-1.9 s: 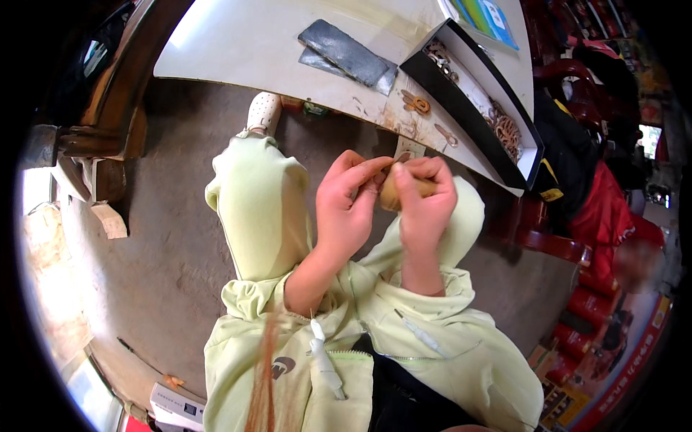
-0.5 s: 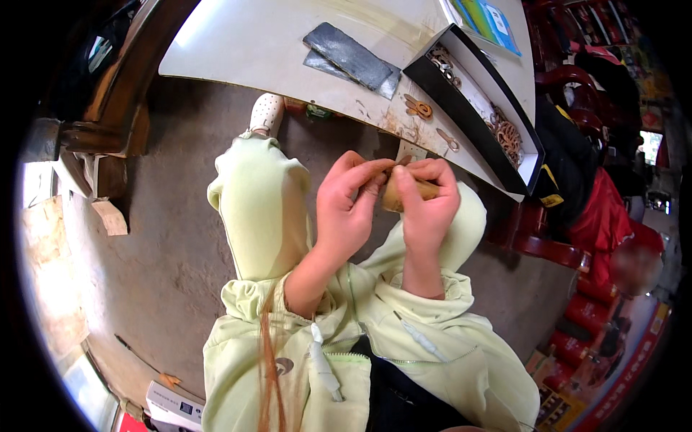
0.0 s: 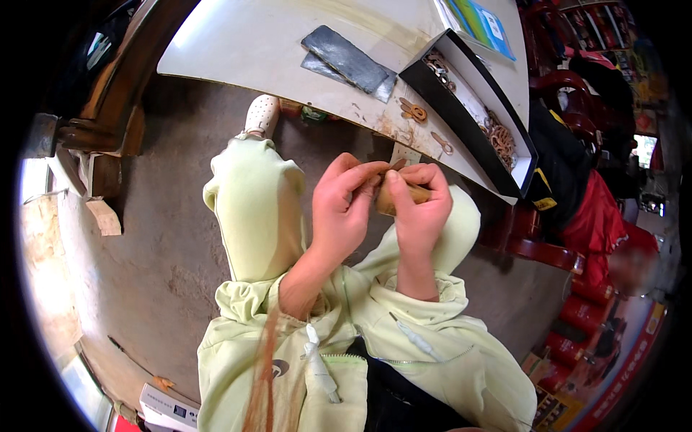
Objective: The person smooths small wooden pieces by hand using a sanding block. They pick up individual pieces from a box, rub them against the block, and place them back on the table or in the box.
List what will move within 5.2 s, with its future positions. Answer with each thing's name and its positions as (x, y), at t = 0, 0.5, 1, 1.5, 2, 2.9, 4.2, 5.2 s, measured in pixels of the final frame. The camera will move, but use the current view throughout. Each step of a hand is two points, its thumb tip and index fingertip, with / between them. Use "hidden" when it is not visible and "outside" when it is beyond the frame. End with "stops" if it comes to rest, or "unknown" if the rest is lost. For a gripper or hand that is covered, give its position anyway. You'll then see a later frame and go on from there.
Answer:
right hand: (394, 173)/(408, 181) (402, 174)/(415, 178) (405, 169)/(413, 173) (406, 166)/(417, 171) (404, 168)/(413, 176) (389, 173)/(401, 179) (387, 173)/(399, 181) (422, 171)/(427, 179)

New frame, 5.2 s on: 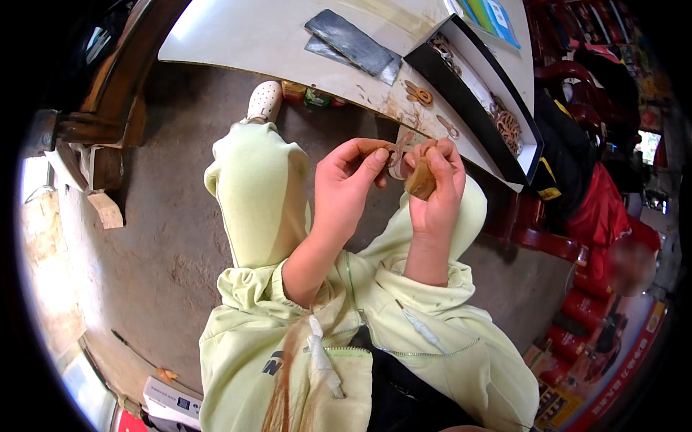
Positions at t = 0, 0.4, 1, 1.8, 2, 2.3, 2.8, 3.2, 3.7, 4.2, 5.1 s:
small carved wooden piece with ring ends: (398, 154) (400, 159) (396, 153) (370, 136) (375, 136) (373, 139) (390, 142) (372, 136) (381, 139) (393, 143) (390, 149)
folded tan sandpaper pad: (422, 178) (419, 176) (418, 175) (406, 177) (406, 177) (398, 167) (421, 168) (407, 158) (411, 170) stops
left hand: (384, 154)/(390, 150) (386, 153)/(395, 149) (387, 153)/(389, 131) (369, 142)/(374, 134) (371, 144)/(376, 134) (371, 147)/(372, 132) (388, 155)/(388, 140) (370, 146)/(372, 133) (375, 147)/(380, 136) (388, 156)/(389, 142) (385, 152)/(385, 146)
right hand: (429, 153)/(434, 161) (424, 152)/(430, 157) (421, 155)/(431, 159) (401, 158)/(415, 159) (399, 158)/(414, 159) (385, 169)/(397, 170) (410, 156)/(425, 148) (400, 161)/(410, 153) (397, 166)/(405, 158) (405, 153)/(411, 155) (400, 152)/(407, 153)

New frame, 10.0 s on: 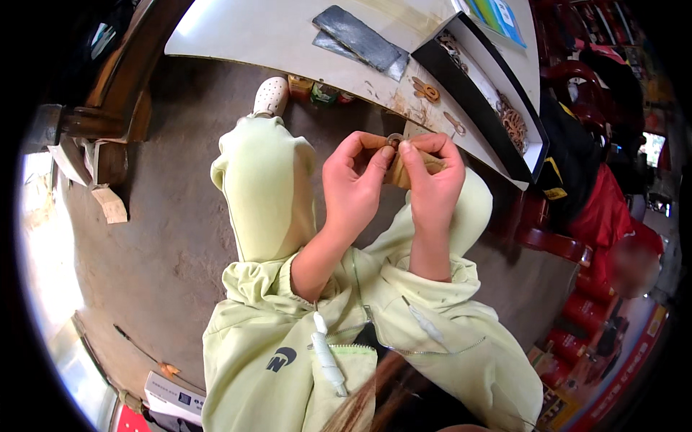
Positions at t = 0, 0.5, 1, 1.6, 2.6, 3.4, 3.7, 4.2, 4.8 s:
right hand: (400, 148)/(411, 153) (397, 149)/(407, 155) (392, 146)/(403, 152) (430, 139)/(434, 140) (398, 153)/(410, 154) (399, 155)/(411, 160) (400, 154)/(412, 159) (396, 153)/(408, 158) (402, 149)/(413, 155)

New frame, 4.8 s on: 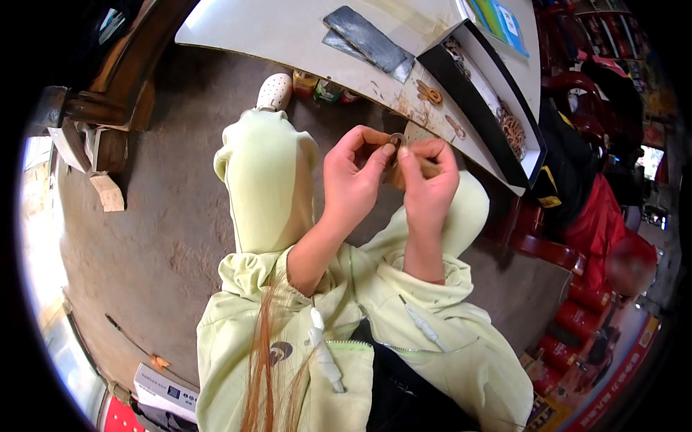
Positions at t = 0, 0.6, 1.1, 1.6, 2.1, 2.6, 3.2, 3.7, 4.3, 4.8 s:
small carved wooden piece with ring ends: (397, 144) (401, 149) (400, 150) (401, 154) (400, 152) (405, 146) (413, 152) (403, 150) (400, 163) (402, 164)
folded tan sandpaper pad: (412, 171) (423, 162) (423, 167) (424, 163) (431, 156) (458, 180) (457, 160) (433, 158) stops
right hand: (403, 148)/(414, 154) (416, 142)/(424, 146) (429, 147)/(432, 144) (418, 151)/(430, 142) (413, 153)/(425, 145) (473, 160)/(459, 161) (446, 148)/(453, 144) (418, 149)/(436, 143) (413, 150)/(428, 148) (413, 151)/(428, 148)

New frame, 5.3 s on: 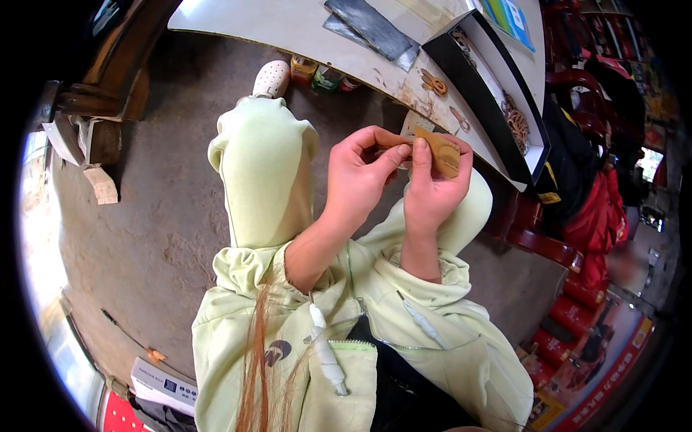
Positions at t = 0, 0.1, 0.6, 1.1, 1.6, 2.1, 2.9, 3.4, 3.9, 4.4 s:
folded tan sandpaper pad: (437, 152) (431, 151) (431, 151) (430, 152) (457, 150) (447, 152) (439, 154) (431, 151) stops
right hand: (418, 143)/(432, 139) (418, 143)/(432, 139) (418, 143)/(432, 140) (417, 143)/(431, 142) (441, 142)/(454, 136) (426, 147)/(450, 134) (419, 145)/(441, 138) (415, 143)/(435, 141) stops

